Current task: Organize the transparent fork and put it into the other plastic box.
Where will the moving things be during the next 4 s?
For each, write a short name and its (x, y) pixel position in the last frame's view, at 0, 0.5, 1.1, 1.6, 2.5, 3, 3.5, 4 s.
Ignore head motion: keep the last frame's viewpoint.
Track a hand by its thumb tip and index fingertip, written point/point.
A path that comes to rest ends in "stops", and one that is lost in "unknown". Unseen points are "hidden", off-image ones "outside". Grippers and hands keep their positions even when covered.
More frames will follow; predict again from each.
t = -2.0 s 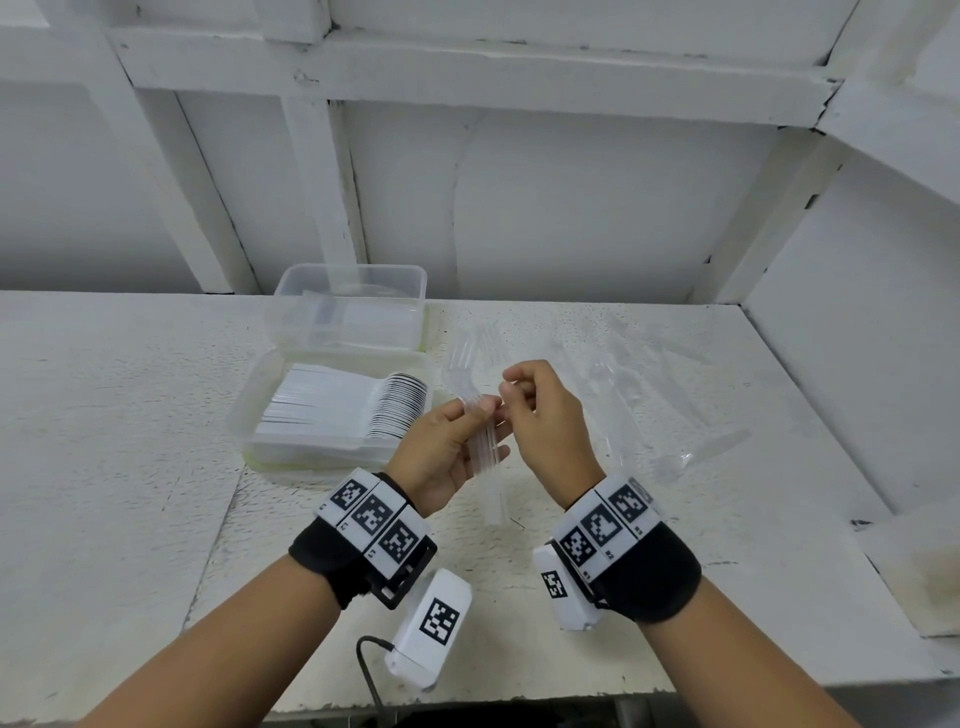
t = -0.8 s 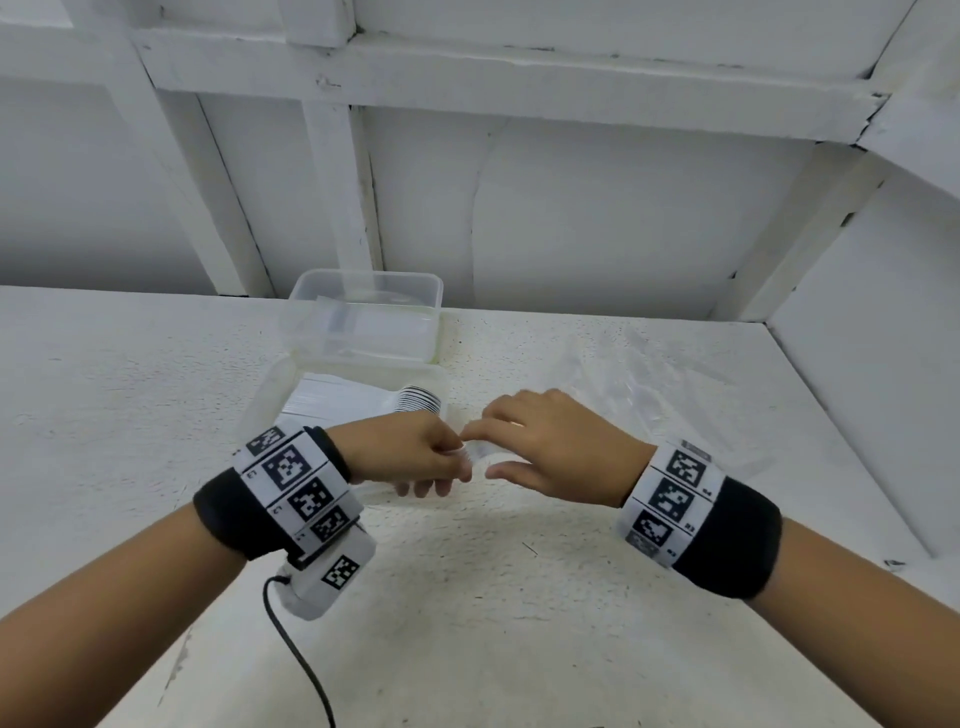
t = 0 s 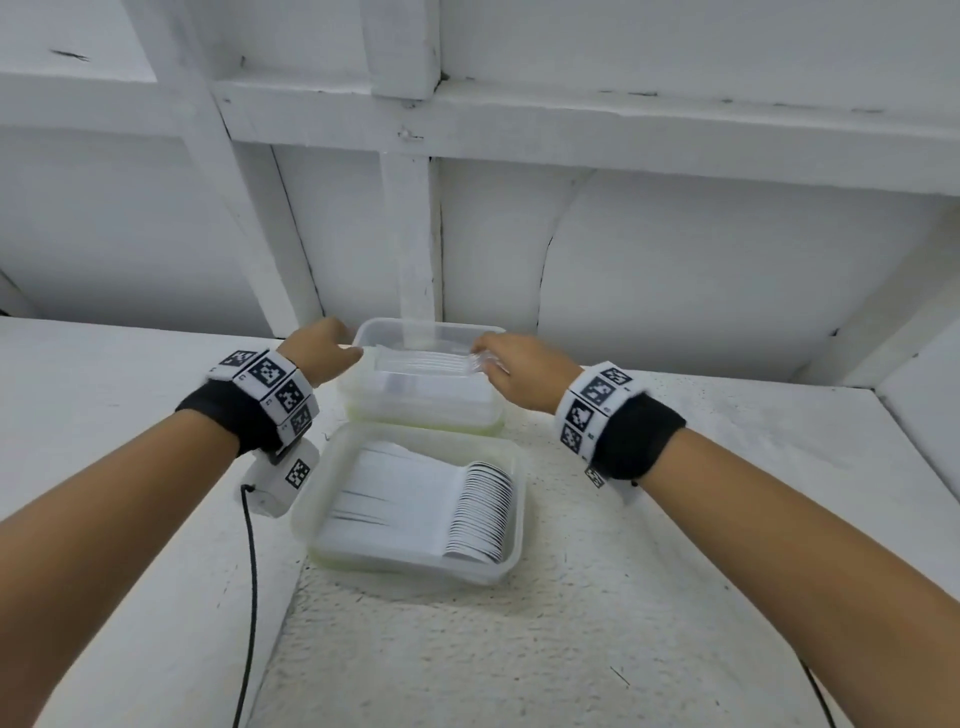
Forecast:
bunch of clear plastic forks: (425, 360) (402, 374) (402, 376) hidden hidden hidden hidden hidden
bunch of clear plastic forks: hidden hidden hidden hidden hidden (613, 477) (647, 453) (610, 446)
left hand: (359, 347)/(345, 342) (340, 369)/(347, 378) (341, 368)/(349, 376) (420, 335)/(422, 337) (655, 491)/(624, 499) (607, 504)/(612, 502) (664, 474)/(651, 493) (623, 462)/(624, 474)
right hand: (484, 358)/(470, 350) (449, 387)/(442, 379) (445, 382)/(433, 393) (531, 393)/(517, 390) (812, 595)/(785, 583) (674, 446)/(706, 465) (744, 449)/(748, 464) (701, 462)/(729, 478)

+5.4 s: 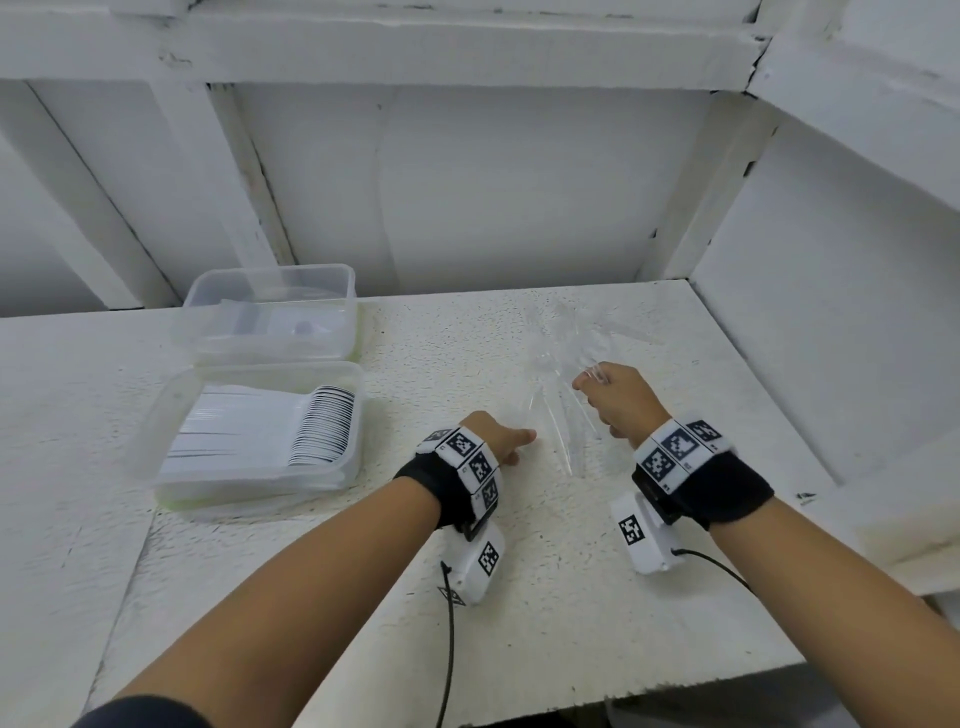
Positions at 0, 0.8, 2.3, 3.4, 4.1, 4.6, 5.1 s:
bunch of clear plastic forks: (525, 417) (450, 402) (397, 420) (383, 423) (398, 422) stops
left hand: (533, 436)/(514, 457) (454, 391)/(468, 406) (390, 400)/(412, 429) (394, 400)/(412, 421) (409, 407)/(423, 433) (417, 398)/(434, 431) (411, 403)/(436, 412)
right hand: (581, 377)/(578, 388) (591, 431)/(602, 433) (446, 376)/(445, 383) (439, 367)/(436, 393) (457, 356)/(455, 369) (436, 362)/(448, 362) (427, 392)/(423, 375)

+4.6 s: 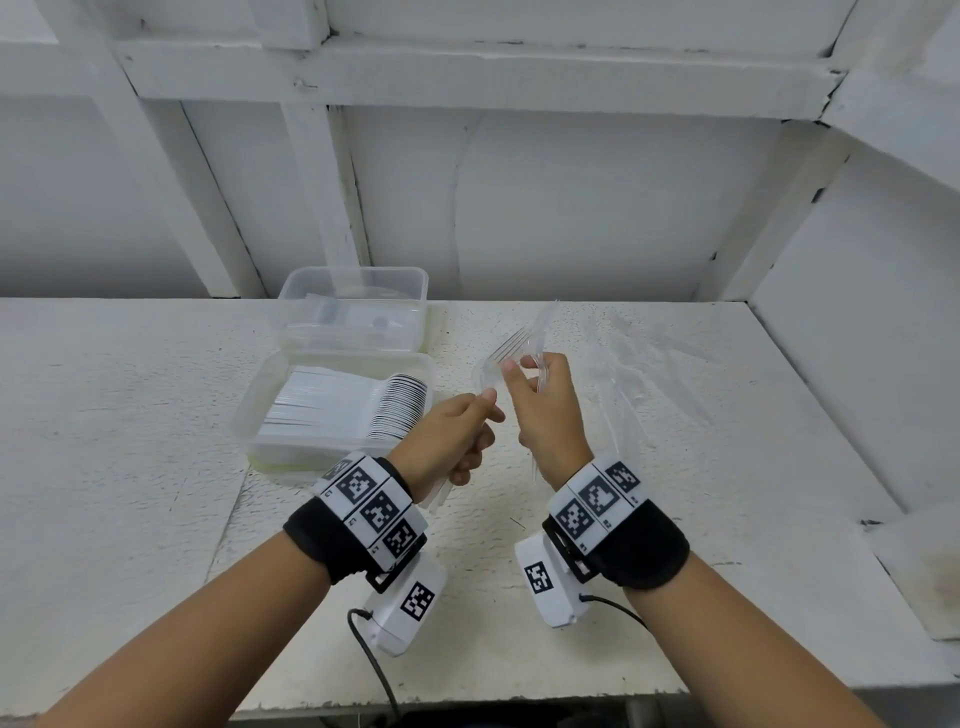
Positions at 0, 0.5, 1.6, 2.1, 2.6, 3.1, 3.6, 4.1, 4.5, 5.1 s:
bunch of clear plastic forks: (483, 398) (474, 401) (440, 367) (388, 352) (370, 304) (332, 286) (333, 308) (329, 310) hidden hidden
left hand: (493, 385)/(505, 416) (485, 391)/(505, 401) (455, 382)/(462, 393) (407, 361)/(405, 376) (362, 307)/(372, 329) (278, 275)/(276, 290) (277, 293)/(283, 313) (277, 296)/(283, 312) (324, 250)/(331, 255) (582, 358)/(583, 376)
right hand: (511, 353)/(520, 356) (499, 382)/(495, 367) (477, 358)/(466, 307) (428, 344)/(399, 306) (386, 304)/(375, 291) (386, 279)/(373, 274) (380, 308)/(375, 306) (376, 300)/(361, 312) (411, 265)/(401, 268) (630, 362)/(618, 364)

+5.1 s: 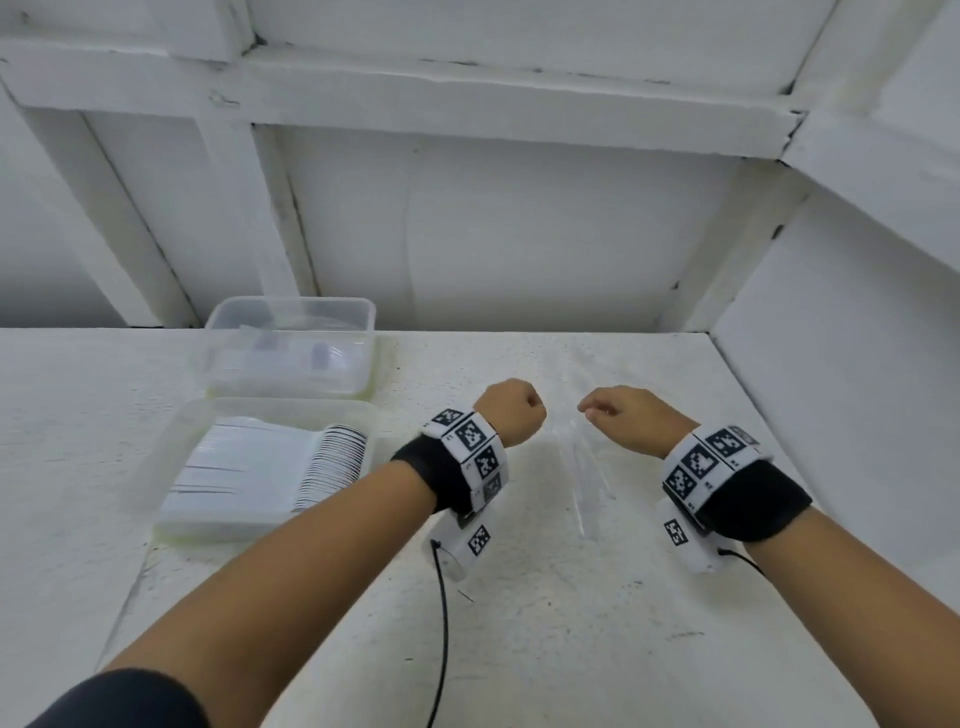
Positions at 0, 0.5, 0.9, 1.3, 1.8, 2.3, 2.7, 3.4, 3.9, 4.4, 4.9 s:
bunch of clear plastic forks: hidden (551, 443) (479, 474) (458, 433) (494, 449) (457, 450) (553, 439) (548, 461) (545, 450) (464, 435) (449, 440)
left hand: (539, 407)/(540, 425) (554, 464)/(535, 476) (471, 485)/(477, 495) (447, 470)/(452, 474) (503, 481)/(486, 494) (464, 444)/(469, 455) (560, 451)/(545, 462) (543, 477)/(527, 478) (530, 468)/(518, 474) (464, 458)/(467, 469) (456, 442)/(468, 459)
right hand: (589, 410)/(578, 410) (607, 441)/(592, 445) (565, 427)/(576, 441) (558, 447)/(566, 463) (596, 419)/(586, 408) (561, 427)/(576, 443) (640, 394)/(631, 394) (620, 430)/(612, 434) (587, 437)/(609, 448) (585, 457)/(598, 467) (520, 412)/(519, 429)

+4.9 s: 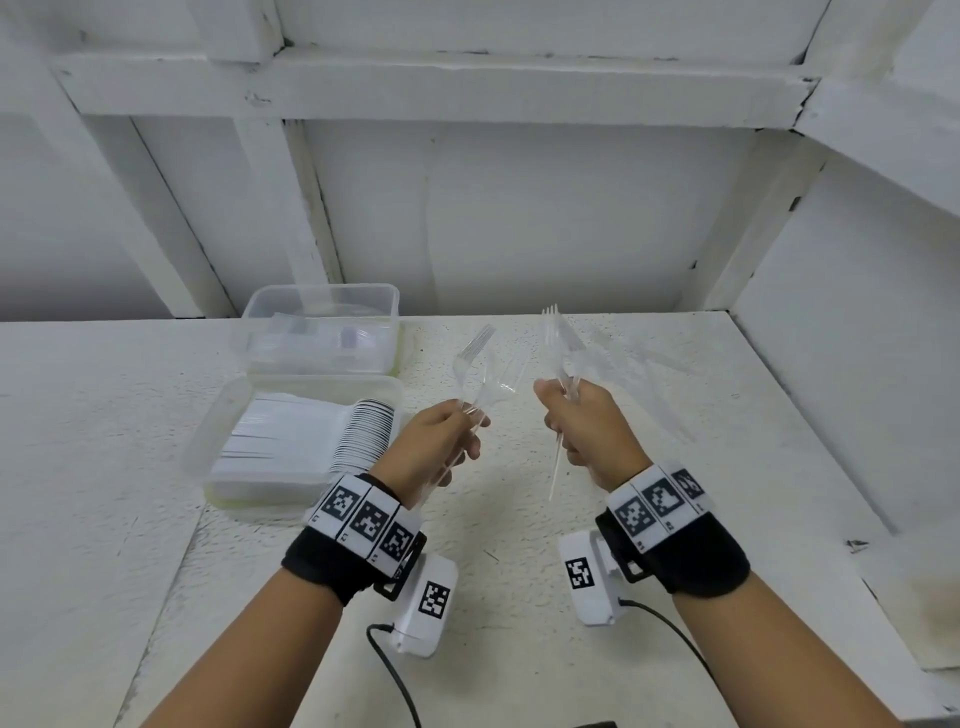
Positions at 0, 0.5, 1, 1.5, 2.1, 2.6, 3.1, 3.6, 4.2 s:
bunch of clear plastic forks: (471, 405) (437, 418) (454, 416) (453, 455) (454, 477) (454, 460) (459, 458) stops
left hand: (477, 408)/(490, 424) (442, 400)/(461, 434) (451, 420)/(459, 439) (455, 441)/(487, 457) (474, 456)/(502, 489) (469, 441)/(479, 439) (468, 442)/(476, 448) (469, 439)/(477, 446) (463, 436)/(481, 437)
right hand: (538, 379)/(538, 395) (495, 395)/(501, 418) (463, 391)/(470, 419) (481, 386)/(481, 394) (471, 408)/(486, 417) (486, 410)/(485, 404) (470, 412)/(452, 406) (474, 425)/(462, 426) (473, 425)/(472, 421)

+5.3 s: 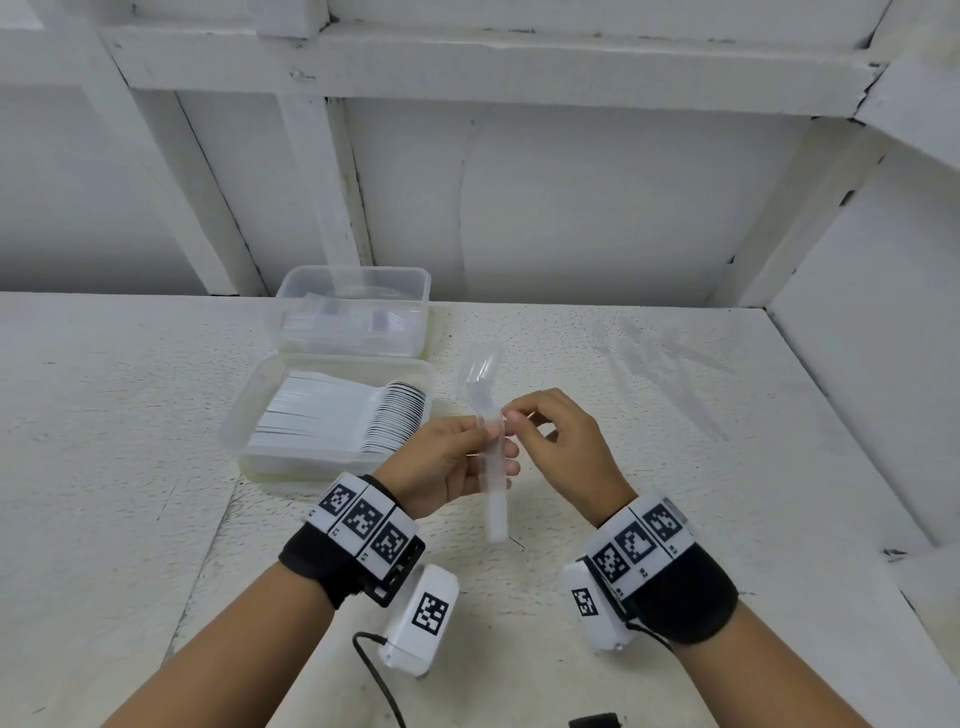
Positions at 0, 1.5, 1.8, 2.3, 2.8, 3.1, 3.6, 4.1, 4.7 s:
bunch of clear plastic forks: (492, 447) (423, 392) (393, 356) (334, 281) (335, 303) (335, 311) (334, 316) hidden hidden
left hand: (504, 425)/(522, 435) (432, 400)/(402, 428) (387, 338)/(370, 375) (283, 265)/(278, 270) (269, 303)/(286, 301) (271, 302)/(285, 301) (277, 300)/(285, 302) (275, 286)/(278, 295) (486, 261)/(493, 265)
right hand: (511, 410)/(505, 407) (449, 392)/(424, 368) (428, 348)/(405, 338) (384, 273)/(371, 270) (371, 290)/(362, 292) (379, 298)/(363, 298) (374, 298)/(367, 302) (365, 290)/(365, 298) (536, 302)/(528, 304)

